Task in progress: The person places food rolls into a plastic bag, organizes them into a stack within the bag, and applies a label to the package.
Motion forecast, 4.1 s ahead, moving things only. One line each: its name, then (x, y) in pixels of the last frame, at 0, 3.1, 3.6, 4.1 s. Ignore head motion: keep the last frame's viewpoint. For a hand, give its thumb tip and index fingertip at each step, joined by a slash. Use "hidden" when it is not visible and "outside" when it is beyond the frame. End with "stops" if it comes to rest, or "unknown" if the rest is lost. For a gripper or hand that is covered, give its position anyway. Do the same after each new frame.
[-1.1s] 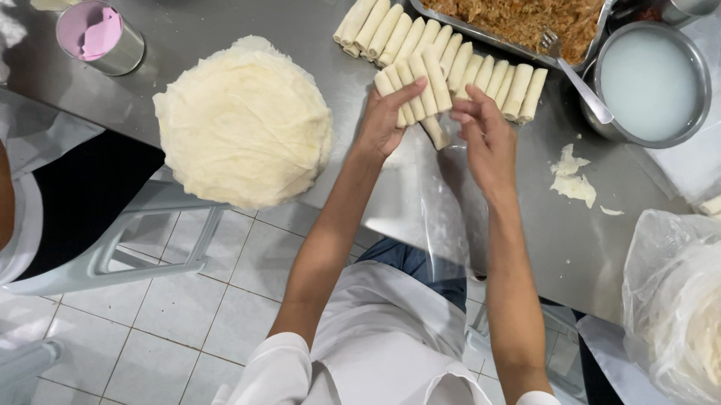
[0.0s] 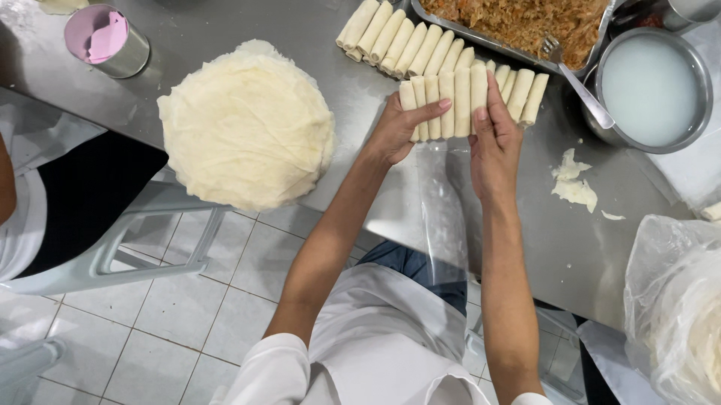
bunch of spring rolls: (444, 105) hidden hidden (488, 273)
clear plastic bag: (426, 210) (426, 210) (468, 220) (478, 220)
left hand: (450, 109)/(450, 93) (469, 275)/(467, 259) (465, 277)/(447, 263) (450, 277)/(443, 284)

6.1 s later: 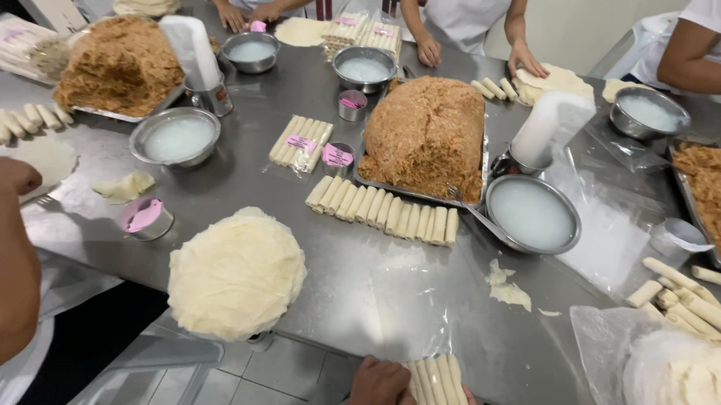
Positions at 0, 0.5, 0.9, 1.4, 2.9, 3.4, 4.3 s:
bunch of spring rolls: hidden (430, 372) (428, 338) hidden (466, 252) (460, 278) (506, 267)
clear plastic bag: (419, 324) (416, 317) (419, 311) (391, 282) (464, 223) (453, 251) (513, 233)
left hand: (407, 385)/(394, 396) (402, 393)/(394, 398) (407, 394)/(401, 404) (447, 345)/(440, 344) (501, 322)/(513, 320) (446, 241)/(427, 180) (464, 322)/(459, 291)

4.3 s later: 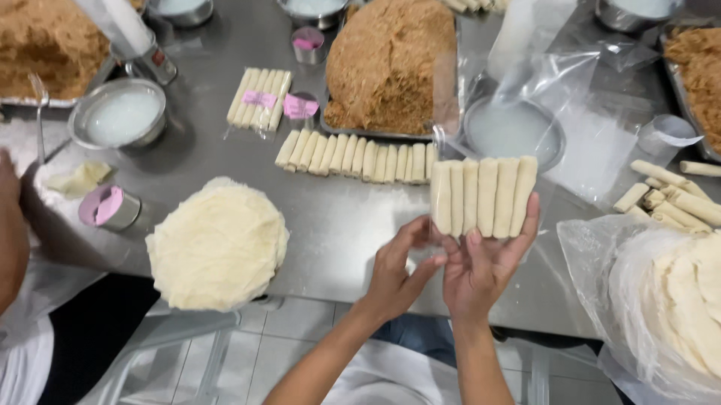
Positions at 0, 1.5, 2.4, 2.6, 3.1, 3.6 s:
bunch of spring rolls: (483, 197) (499, 191) (409, 277) (418, 278) (402, 266) (393, 265)
clear plastic bag: (487, 160) (498, 212) (431, 291) (440, 290) (428, 279) (409, 285)
left hand: (444, 260)/(437, 230) (438, 274)/(446, 267) (385, 262)/(368, 225) (373, 266)/(368, 232) (390, 274)/(384, 234) (376, 271)/(374, 238)
right hand: (476, 240)/(541, 210) (469, 220)/(539, 210) (443, 320)/(431, 297) (453, 301)/(453, 292) (435, 294)/(430, 275) (402, 310)/(402, 298)

